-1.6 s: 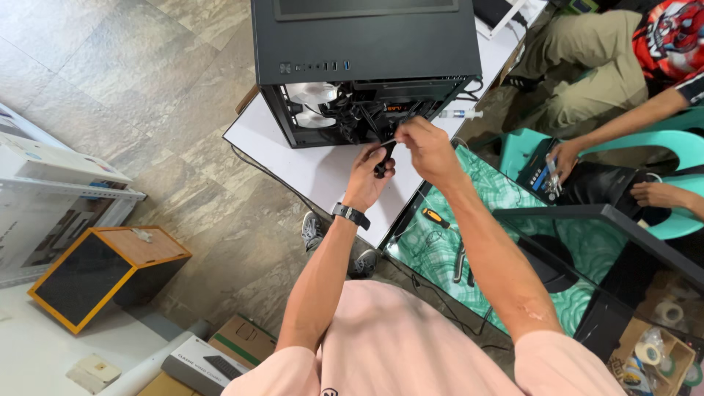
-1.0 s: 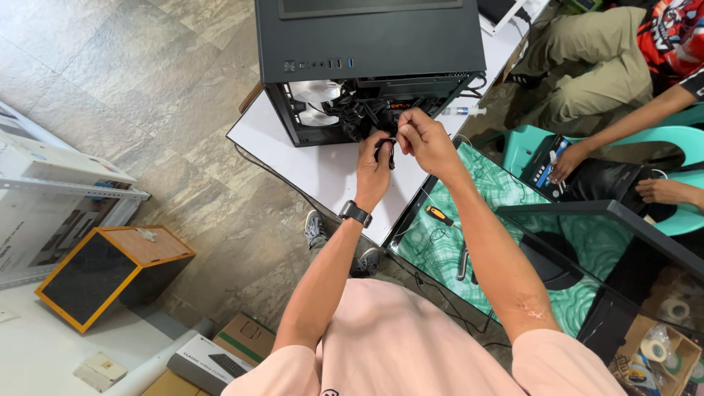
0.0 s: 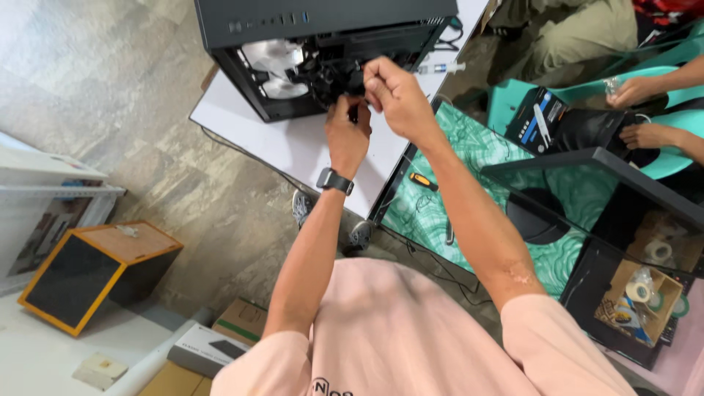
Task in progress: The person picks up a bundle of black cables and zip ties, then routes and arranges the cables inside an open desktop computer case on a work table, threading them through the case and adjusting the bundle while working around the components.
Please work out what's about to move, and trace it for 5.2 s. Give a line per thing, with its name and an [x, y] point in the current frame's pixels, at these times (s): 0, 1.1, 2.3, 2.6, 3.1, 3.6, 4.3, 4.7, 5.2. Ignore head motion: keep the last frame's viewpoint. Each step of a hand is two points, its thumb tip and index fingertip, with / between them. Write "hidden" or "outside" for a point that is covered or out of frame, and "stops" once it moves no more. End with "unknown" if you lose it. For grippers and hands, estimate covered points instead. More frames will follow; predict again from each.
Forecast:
coiled black cable bundle with zip tie: [355, 111] [355, 125] [375, 125] [376, 129] [379, 130] stops
pliers with black and grey handles: [450, 228] hidden [413, 155] [392, 128] [395, 127] [392, 122] [392, 124] [392, 127] [397, 138]
left hand: [362, 107]/[359, 102] [344, 135]/[348, 132] [365, 120]/[369, 106] [366, 120]/[373, 105] [371, 121]/[376, 107] [375, 122]/[377, 108] [375, 122]/[379, 106] [376, 122]/[381, 106] [387, 119]/[387, 118]
right hand: [369, 79]/[372, 86] [440, 154]/[440, 157] [405, 185]/[413, 174] [413, 169]/[414, 145] [417, 172]/[418, 151] [429, 168]/[422, 147] [426, 169]/[422, 156] [417, 170]/[419, 158] [403, 170]/[412, 165]

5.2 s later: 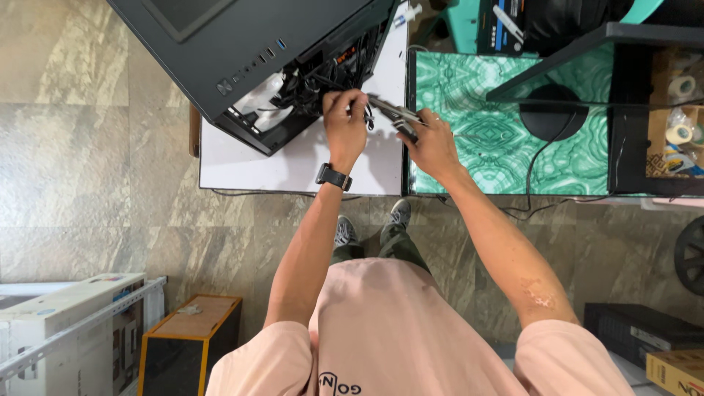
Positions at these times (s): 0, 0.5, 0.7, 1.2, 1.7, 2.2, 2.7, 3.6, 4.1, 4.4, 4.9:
coiled black cable bundle with zip tie: [366, 114] [358, 113] [348, 114] [331, 106] [338, 104] [347, 99] [338, 103] [317, 86] [323, 82] [317, 77] [317, 78]
pliers with black and grey handles: [395, 114] [449, 138] [450, 127] [439, 121] stops
left hand: [363, 98]/[363, 97] [373, 124]/[351, 117] [346, 124]/[341, 110] [325, 120]/[321, 111] [333, 128]/[332, 120] [347, 116]/[338, 92] [341, 109]/[330, 111] [315, 82]/[304, 79] [325, 83]/[300, 71] [311, 86]/[300, 68] [318, 90]/[299, 73]
right hand: [400, 137]/[406, 128] [441, 160]/[457, 156] [436, 158]/[452, 155] [378, 135]/[380, 122] [361, 82]/[360, 84] [362, 78]/[362, 73] [350, 76]/[358, 79] [324, 66]/[331, 65] [343, 64]/[352, 60] [346, 57]/[347, 53] [334, 52]/[350, 71]

